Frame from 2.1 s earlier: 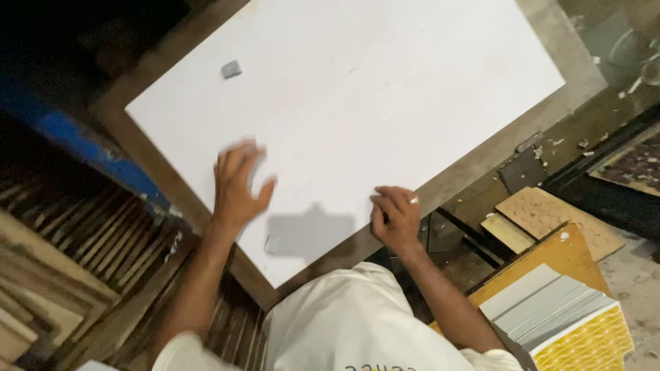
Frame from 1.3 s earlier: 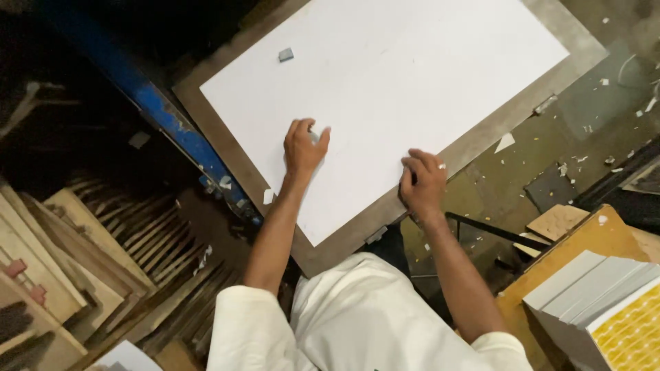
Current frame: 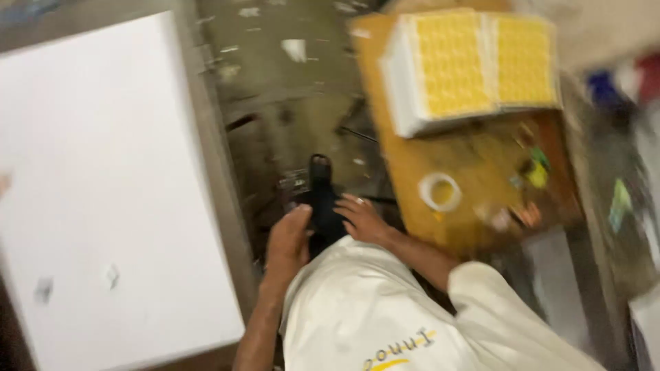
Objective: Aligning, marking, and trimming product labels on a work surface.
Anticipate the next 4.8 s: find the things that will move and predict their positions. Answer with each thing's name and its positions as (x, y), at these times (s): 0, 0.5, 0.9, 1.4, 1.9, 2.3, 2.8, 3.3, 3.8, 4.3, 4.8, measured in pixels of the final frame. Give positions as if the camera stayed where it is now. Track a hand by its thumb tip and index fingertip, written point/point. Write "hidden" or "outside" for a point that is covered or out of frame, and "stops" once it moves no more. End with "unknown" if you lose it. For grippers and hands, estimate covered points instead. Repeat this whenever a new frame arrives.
yellow label sheet: (450, 64) (450, 64) (450, 64) (450, 64) (458, 66) (458, 70) (456, 72) (455, 77) (441, 83) (435, 81) (430, 68)
yellow utility knife: hidden hidden (464, 198) (464, 198) (464, 198) (464, 198) (464, 198) (464, 198) (464, 198) (464, 198) (454, 213)
left hand: (306, 231)/(309, 211) (377, 176)/(371, 183) (425, 107)/(412, 96) (419, 96)/(413, 100) (457, 77)/(443, 84) (470, 76)/(449, 79) (470, 86)/(459, 80) (466, 89)/(454, 81) (415, 100)/(403, 98) (412, 94)/(407, 101) (421, 95)/(415, 102)
right hand: (347, 224)/(336, 210) (429, 215)/(440, 202) (449, 203)/(470, 201) (509, 113)/(523, 101) (483, 90)/(490, 69) (477, 93)/(482, 78) (473, 94)/(479, 78) (470, 97)/(478, 79) (472, 93)/(483, 76) (489, 147)/(498, 139) (457, 215)/(466, 218)

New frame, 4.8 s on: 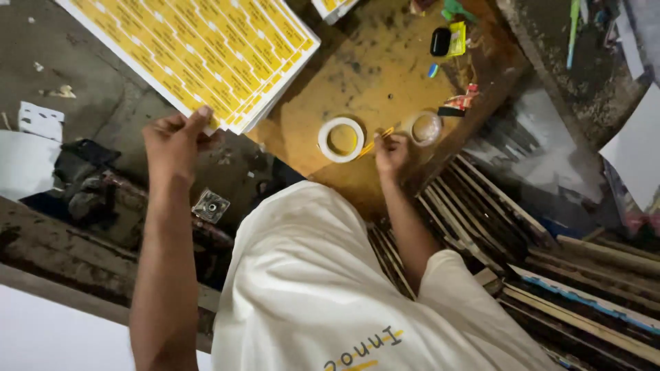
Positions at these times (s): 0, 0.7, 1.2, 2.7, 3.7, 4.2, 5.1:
yellow label sheet: (191, 46) (106, 95) (106, 295) (85, 351) (42, 279) (27, 278) (22, 280)
yellow utility knife: (377, 141) (347, 105) (46, 277) outside outside outside outside
left hand: (205, 106)/(209, 116) (109, 192)/(116, 200) (101, 354)/(94, 357) (43, 357)/(42, 358) outside outside outside
right hand: (384, 135)/(395, 134) (364, 88)/(374, 73) (75, 245)/(67, 243) outside outside outside outside

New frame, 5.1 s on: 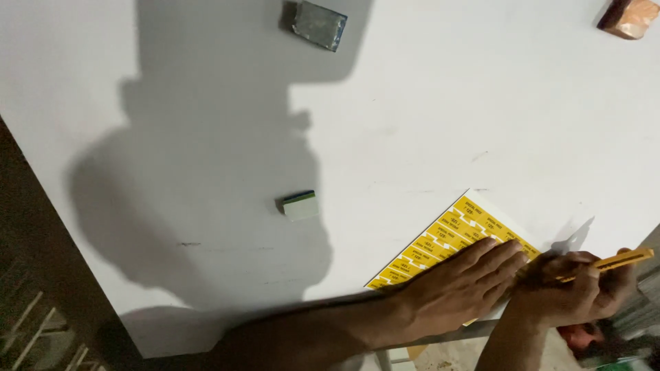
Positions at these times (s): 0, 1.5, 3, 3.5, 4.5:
small white block with green edge: (300, 206) (300, 206) hidden (312, 247) outside
yellow label sheet: (459, 253) (456, 254) (425, 283) (430, 264) outside
yellow utility knife: (608, 264) (607, 262) (453, 326) (438, 315) outside
left hand: (488, 299)/(515, 266) (488, 303)/(518, 270) (393, 294)/(403, 277) (321, 264)/(317, 246) outside
right hand: (583, 270)/(616, 251) (590, 269)/(628, 252) (466, 341)/(480, 356) (442, 340)/(448, 338) outside

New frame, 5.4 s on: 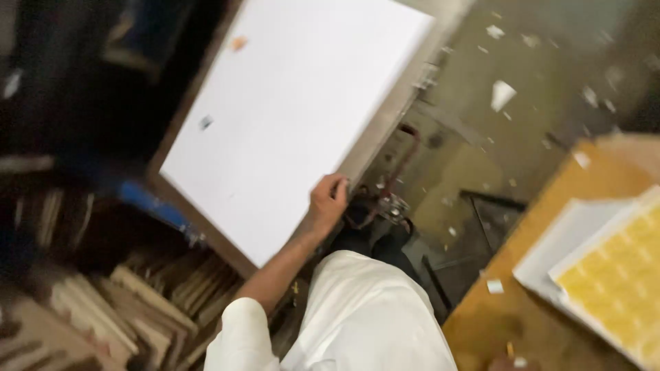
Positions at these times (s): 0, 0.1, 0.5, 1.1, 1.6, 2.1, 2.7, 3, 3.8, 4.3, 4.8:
small gray block: (206, 123) (206, 123) (206, 123) (209, 120) (438, 235) (471, 272) (501, 303) stops
small orange block: (238, 43) (238, 43) (238, 43) (267, 91) (399, 209) (527, 323) stops
left hand: (345, 184)/(344, 181) (284, 166)/(283, 163) (206, 124)/(181, 108) (210, 118)/(202, 108) (439, 237)/(446, 225) (511, 309)/(523, 303) (428, 336)/(432, 336) (403, 361)/(410, 366) outside outside outside

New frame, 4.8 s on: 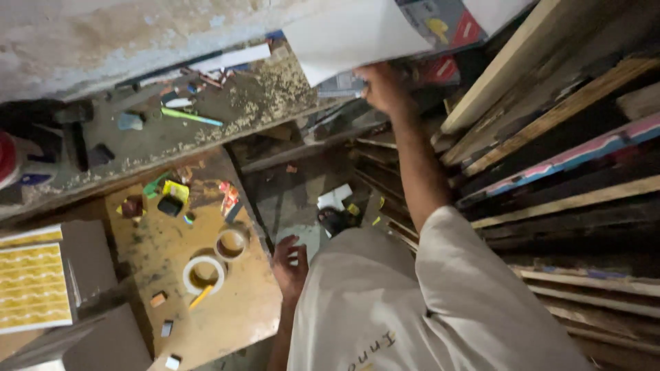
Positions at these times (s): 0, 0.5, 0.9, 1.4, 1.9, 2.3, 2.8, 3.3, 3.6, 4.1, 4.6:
blue carbon paper sheet: hidden (360, 48) (356, 75) (354, 55) (211, 253) (205, 295) (211, 297) (214, 294) (233, 262) (217, 267) (213, 271)
white paper sheet: (351, 36) (356, 29) (361, 23) (341, 17) (337, 77) stops
gray and red printed carbon paper packet: (433, 26) (458, 6) (422, 31) (407, 2) (391, 85) (377, 155) stops
left hand: (303, 248)/(295, 239) (298, 246)/(293, 238) (298, 247)/(291, 241) (296, 248)/(290, 242) (219, 289)/(220, 285) (235, 315)/(236, 310) (241, 316)/(244, 307) (234, 314)/(238, 310) (246, 309)/(247, 308) stops
right hand: (361, 89)/(355, 69) (374, 5)/(381, 5) (377, 79)/(377, 49) (367, 33)/(372, 30) (237, 299)/(230, 300) (240, 334)/(223, 331) (240, 325)/(237, 321) (253, 301)/(250, 298) (261, 232)/(263, 229) (250, 233)/(246, 218) (243, 315)/(238, 314)

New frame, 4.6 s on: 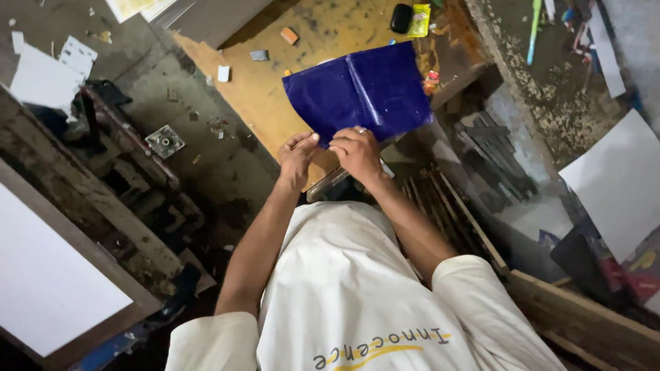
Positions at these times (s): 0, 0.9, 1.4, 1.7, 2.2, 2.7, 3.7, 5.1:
blue carbon paper sheet: (359, 95) (311, 136) (74, 156) outside outside outside outside outside
left hand: (314, 137)/(310, 134) (286, 139)/(241, 74) (107, 186)/(98, 151) outside outside outside outside (20, 279)/(5, 282)
right hand: (331, 147)/(332, 142) (371, 113)/(357, 95) (157, 82)/(122, 79) outside outside outside outside outside

